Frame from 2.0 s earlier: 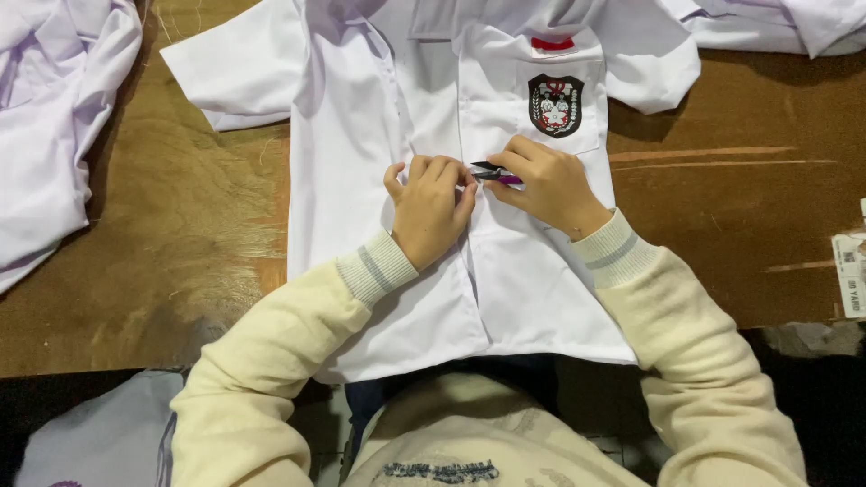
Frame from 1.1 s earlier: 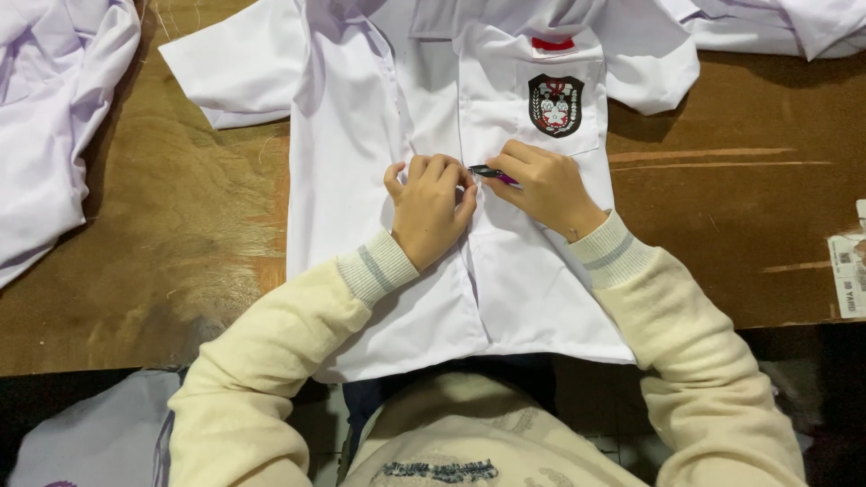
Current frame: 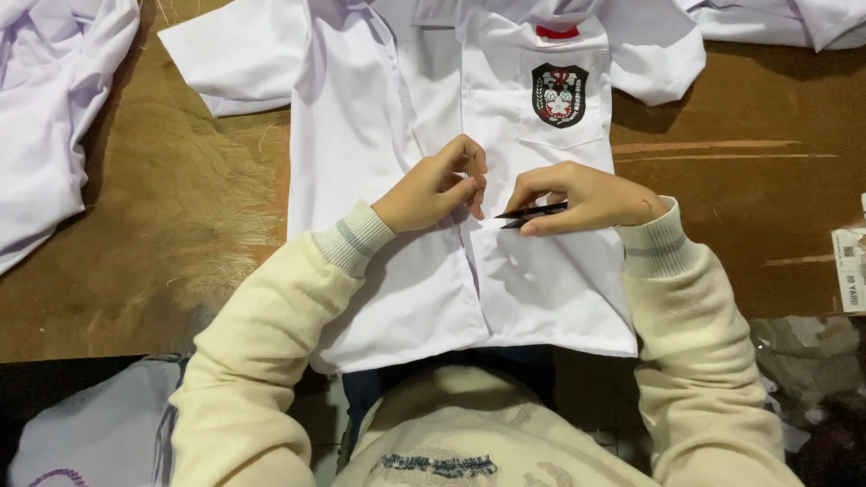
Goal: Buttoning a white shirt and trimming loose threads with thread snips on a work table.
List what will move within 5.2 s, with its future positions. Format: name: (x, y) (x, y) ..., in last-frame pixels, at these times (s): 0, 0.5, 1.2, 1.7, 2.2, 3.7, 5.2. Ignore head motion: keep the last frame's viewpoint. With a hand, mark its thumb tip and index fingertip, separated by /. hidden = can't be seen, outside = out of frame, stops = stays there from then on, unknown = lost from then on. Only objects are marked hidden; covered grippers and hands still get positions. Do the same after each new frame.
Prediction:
black and purple thread snips: (533, 214) (514, 222) (572, 136) (573, 136) (568, 140) (565, 138) (502, 223)
left hand: (475, 181)/(484, 174) (477, 185)/(488, 180) (486, 194)/(493, 196) (454, 217)/(451, 222) (471, 218)/(462, 209) (473, 214)/(463, 207) (485, 203)/(478, 195)
right hand: (519, 233)/(509, 219) (503, 241)/(500, 227) (553, 165)/(571, 135) (548, 161)/(569, 130) (546, 164)/(562, 131) (545, 160)/(560, 129) (493, 235)/(493, 220)

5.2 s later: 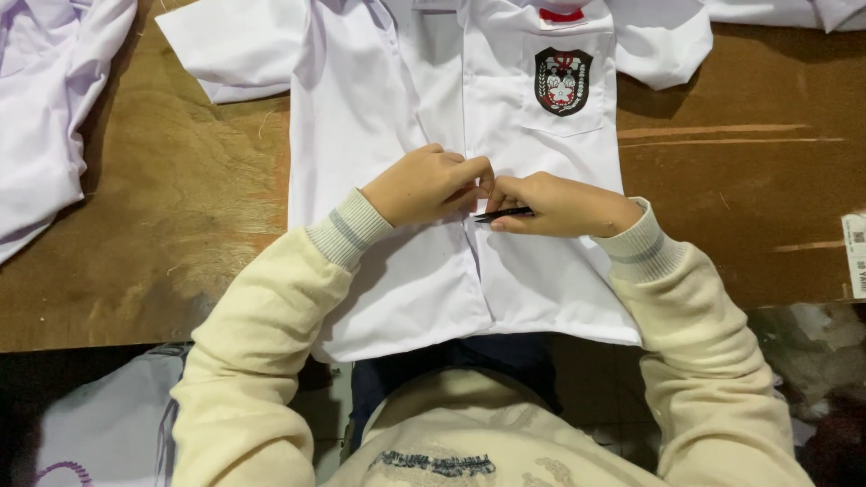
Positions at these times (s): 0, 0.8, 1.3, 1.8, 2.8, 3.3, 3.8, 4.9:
black and purple thread snips: (505, 214) (514, 201) (535, 166) (534, 164) (529, 196) (525, 223) (522, 232) (503, 227)
left hand: (488, 194)/(481, 186) (480, 178)/(481, 171) unknown
right hand: (496, 226)/(496, 212) (502, 213)/(501, 200) (525, 178)/(522, 166) (525, 172)/(521, 161) (520, 205)/(512, 193) (513, 236)/(501, 222) (506, 252)/(488, 237) (498, 241)/(497, 223)

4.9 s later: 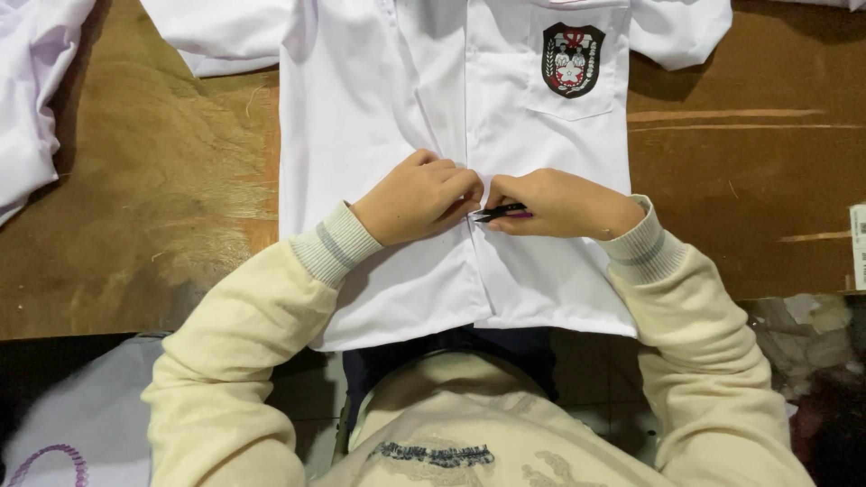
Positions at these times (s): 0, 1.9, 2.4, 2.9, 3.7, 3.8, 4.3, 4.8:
black and purple thread snips: (502, 212) (527, 173) (530, 168) (532, 160) stops
right hand: (497, 226)/(496, 207) (514, 189)/(516, 174) (515, 182)/(518, 166) (517, 172)/(519, 159) (518, 170)/(520, 159) (518, 170)/(519, 159) (518, 172)/(520, 160) (519, 172)/(516, 152)

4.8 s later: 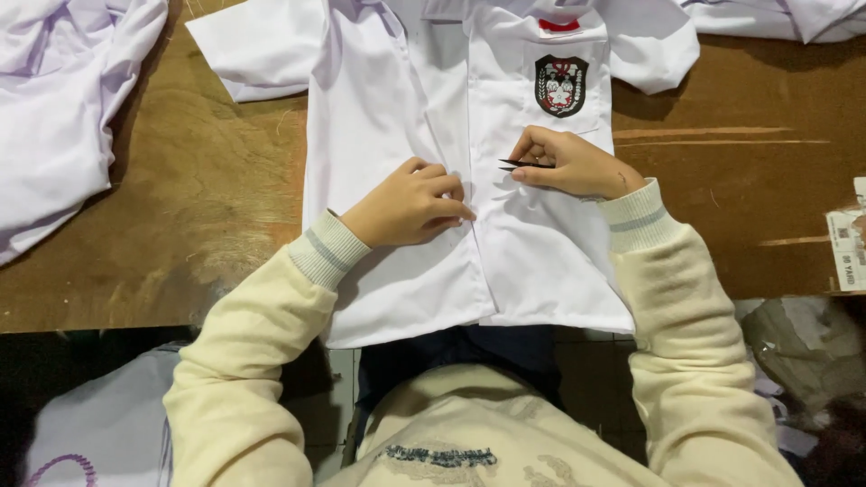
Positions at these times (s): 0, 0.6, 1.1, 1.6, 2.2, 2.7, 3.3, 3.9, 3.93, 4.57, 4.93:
black and purple thread snips: (526, 165) (525, 164) (522, 169) (495, 206) (481, 209) stops
left hand: (463, 219)/(464, 216) (462, 219)/(453, 213) (456, 213)/(450, 211) (456, 202)/(452, 200) stops
right hand: (514, 177)/(511, 161) (515, 175)/(513, 160) (511, 182)/(510, 165) (486, 221)/(484, 202) (474, 222)/(476, 205) (475, 223)/(478, 208) stops

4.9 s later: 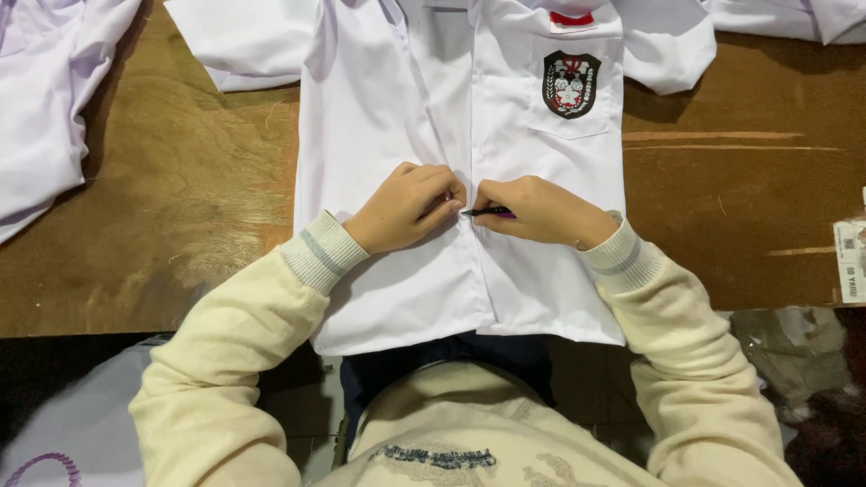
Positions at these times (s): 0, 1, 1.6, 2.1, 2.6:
black and purple thread snips: (487, 211) (532, 158) (537, 157) (502, 299) (491, 322)
right hand: (483, 222)/(485, 212) (517, 170)/(524, 146) (512, 177)/(517, 136) (483, 308)/(500, 295) (472, 320)/(495, 320)

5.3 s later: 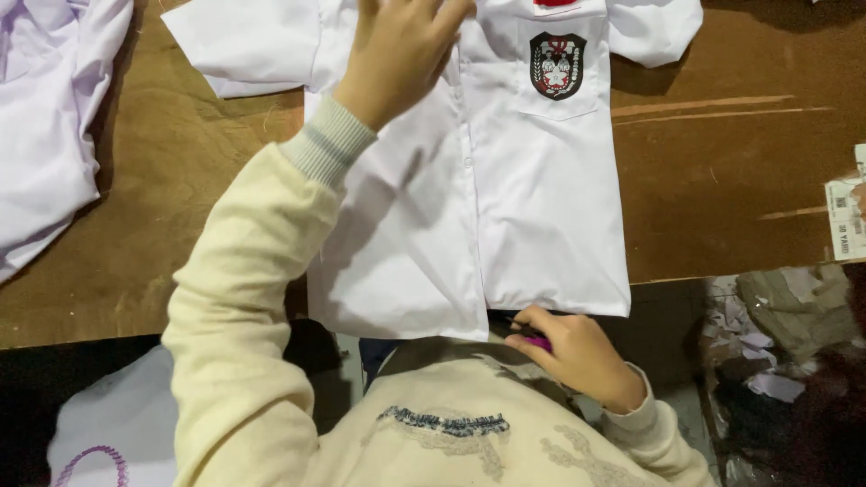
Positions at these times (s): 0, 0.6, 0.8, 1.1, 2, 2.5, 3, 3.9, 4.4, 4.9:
black and purple thread snips: (530, 337) (513, 127) (489, 104) (498, 97) (491, 125) (492, 125) (493, 126) (494, 154) (486, 158) (487, 160)
left hand: (448, 36)/(468, 3) (480, 206)/(460, 123) (478, 214)/(462, 116) (477, 177)/(468, 97) (450, 137)/(447, 140) (456, 160)/(450, 154) (458, 151)/(448, 153) (457, 146)/(450, 144) stops
right hand: (514, 345)/(519, 327) (499, 142)/(502, 104) (475, 116)/(474, 91) (487, 110)/(484, 83) (486, 139)/(474, 115) (487, 139)/(475, 115) (488, 141)/(475, 116) (487, 169)/(481, 144) (483, 170)/(479, 152) (481, 170)/(479, 154)

